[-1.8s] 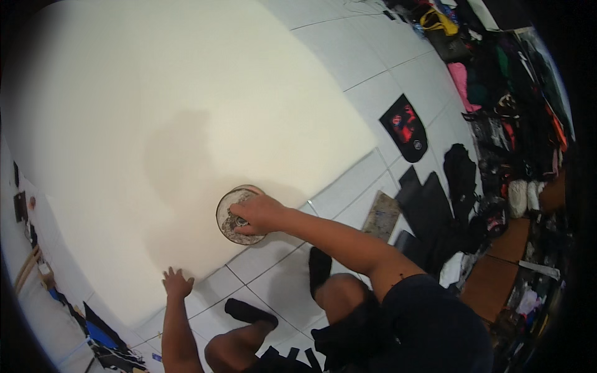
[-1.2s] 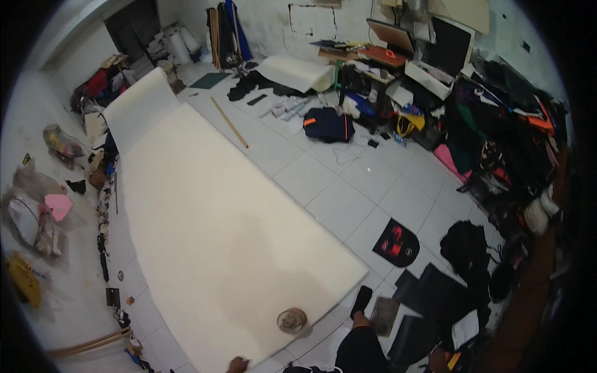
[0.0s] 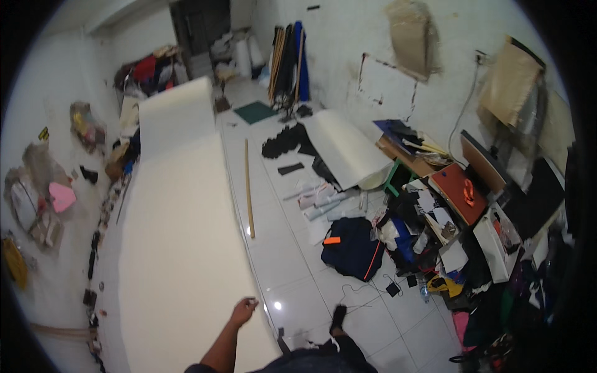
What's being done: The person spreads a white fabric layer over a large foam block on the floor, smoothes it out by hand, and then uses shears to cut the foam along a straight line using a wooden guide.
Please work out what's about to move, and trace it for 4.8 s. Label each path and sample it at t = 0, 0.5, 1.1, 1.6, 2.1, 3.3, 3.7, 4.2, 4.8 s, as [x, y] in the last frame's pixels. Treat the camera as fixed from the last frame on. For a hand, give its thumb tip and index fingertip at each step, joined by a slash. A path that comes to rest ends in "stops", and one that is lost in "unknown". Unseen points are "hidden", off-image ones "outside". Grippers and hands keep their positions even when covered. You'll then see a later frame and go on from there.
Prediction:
white fabric sheet: [179, 233] [179, 233] [179, 233] [179, 233] [179, 233] [179, 233] [179, 233] [179, 233] [193, 140]
left hand: [257, 305]/[254, 302] [263, 333]/[265, 339] [214, 174]/[214, 178] [237, 189]/[238, 193] [212, 123]/[212, 127] [229, 105]/[227, 108] [236, 103]/[235, 106] [225, 121]/[222, 125] [220, 122]/[217, 123]
right hand: [381, 368]/[379, 372] [379, 212]/[382, 213] [332, 202]/[336, 204] [291, 123]/[293, 125] [298, 140]/[298, 141] [232, 96]/[231, 98] [238, 88]/[240, 89] [216, 120]/[217, 120] [211, 124]/[212, 126]

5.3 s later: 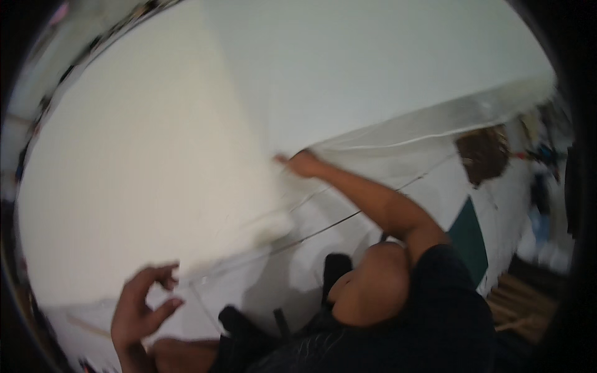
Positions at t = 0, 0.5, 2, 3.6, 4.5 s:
white fabric sheet: [215, 112] [152, 175] [119, 190] [127, 187] [127, 196]
left hand: [175, 308]/[168, 272] [134, 285]/[137, 286] [134, 273]/[138, 278] [135, 287]/[136, 289] [145, 293]/[137, 288]
right hand: [269, 159]/[281, 149] [374, 102]/[377, 101] [341, 159]/[344, 168] [361, 181]/[363, 176] [372, 175]/[368, 176]

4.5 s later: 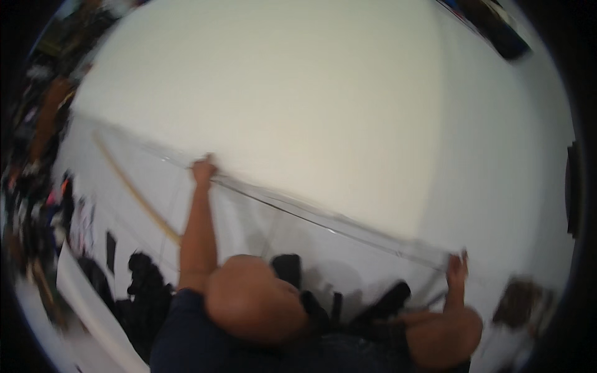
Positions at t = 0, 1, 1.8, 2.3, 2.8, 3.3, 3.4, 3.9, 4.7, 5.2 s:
white fabric sheet: [308, 84] [374, 117] [379, 115] [362, 84] [363, 73] [336, 73] [341, 72] [267, 60] stops
long brown cardboard tube: [133, 191] [133, 191] [133, 191] [133, 191] [133, 191] [133, 191] [133, 191] [133, 191] [126, 177] [199, 87]
left hand: [223, 165]/[219, 155] [212, 153]/[198, 153] [276, 158]/[263, 139] [273, 160]/[260, 141] [277, 163]/[263, 142] [282, 166]/[265, 145] [282, 166]/[266, 145] [272, 163]/[259, 147] [177, 208]/[177, 212] [237, 158]/[230, 153]
right hand: [467, 255]/[462, 252] [451, 250]/[449, 255] [416, 239]/[418, 230] [407, 243]/[410, 238] [440, 175]/[438, 164] [435, 165]/[435, 163] [437, 167]/[438, 166] [438, 278]/[439, 283] [395, 214]/[396, 206] [320, 167]/[326, 143]

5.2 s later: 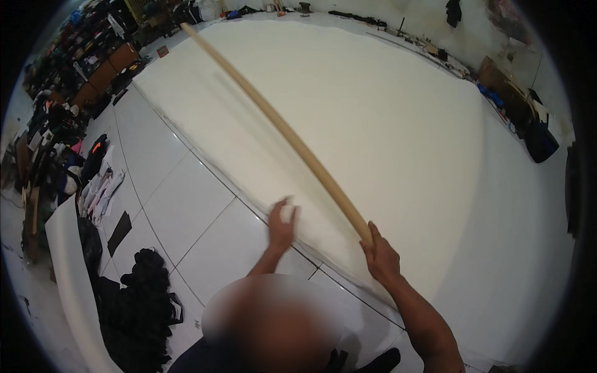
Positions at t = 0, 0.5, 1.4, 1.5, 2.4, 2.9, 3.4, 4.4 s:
white fabric sheet: [345, 126] [345, 126] [345, 126] [345, 126] [345, 126] [345, 126] [345, 126] [345, 138]
long brown cardboard tube: [287, 132] [298, 111] [239, 166] [243, 158] [432, 138] [491, 213] [483, 192] [307, 197]
left hand: [288, 210]/[282, 203] [250, 244]/[232, 237] [249, 244]/[231, 237] [248, 244]/[231, 237] [242, 246]/[226, 239] [241, 241]/[226, 235] [282, 226]/[273, 203] [263, 207]/[261, 209]
right hand: [364, 241]/[373, 221] [346, 182]/[351, 167] [323, 233]/[322, 213] [324, 226]/[323, 206] [432, 242]/[445, 228] [452, 315]/[465, 310] [451, 301]/[464, 290] [413, 318]/[421, 301]

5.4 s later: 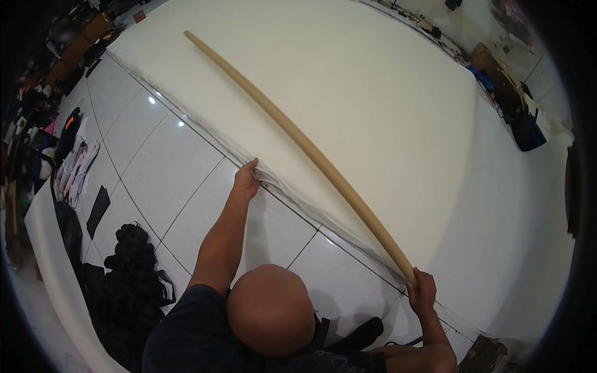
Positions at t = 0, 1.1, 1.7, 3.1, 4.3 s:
white fabric sheet: [336, 98] [396, 138] [396, 138] [396, 138] [410, 169]
long brown cardboard tube: [311, 149] [270, 212] [282, 263] stops
black shears: [415, 341] [415, 341] [415, 341] [394, 345] [388, 318]
left hand: [256, 159]/[258, 159] [189, 187]/[192, 187] [351, 213]/[362, 194] [405, 277]/[416, 269] [416, 269]/[416, 266]
right hand: [409, 285]/[416, 270] [376, 297]/[380, 281] [398, 271]/[410, 256] [390, 348]/[393, 352] [385, 332]/[377, 334]

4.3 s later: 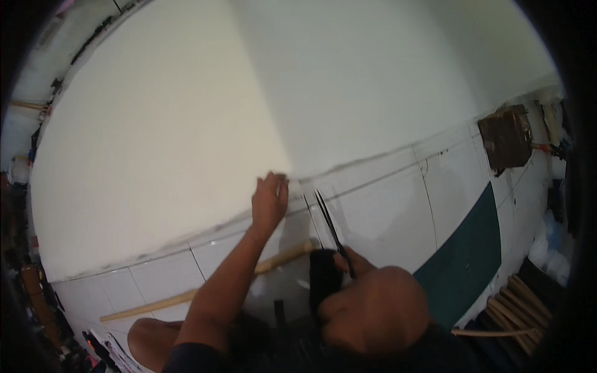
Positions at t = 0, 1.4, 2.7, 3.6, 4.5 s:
white fabric sheet: [187, 126] [170, 115] stops
black shears: [335, 235] [308, 208] [292, 157] [269, 102] [256, 64]
left hand: [286, 183]/[285, 179] [291, 195]/[290, 189] [288, 207]/[291, 190] [290, 211]/[291, 192] [296, 213]/[292, 194]
right hand: [336, 257]/[337, 262] [307, 232]/[316, 240] [285, 168]/[298, 188] [258, 111]/[276, 131] [246, 68]/[261, 83]

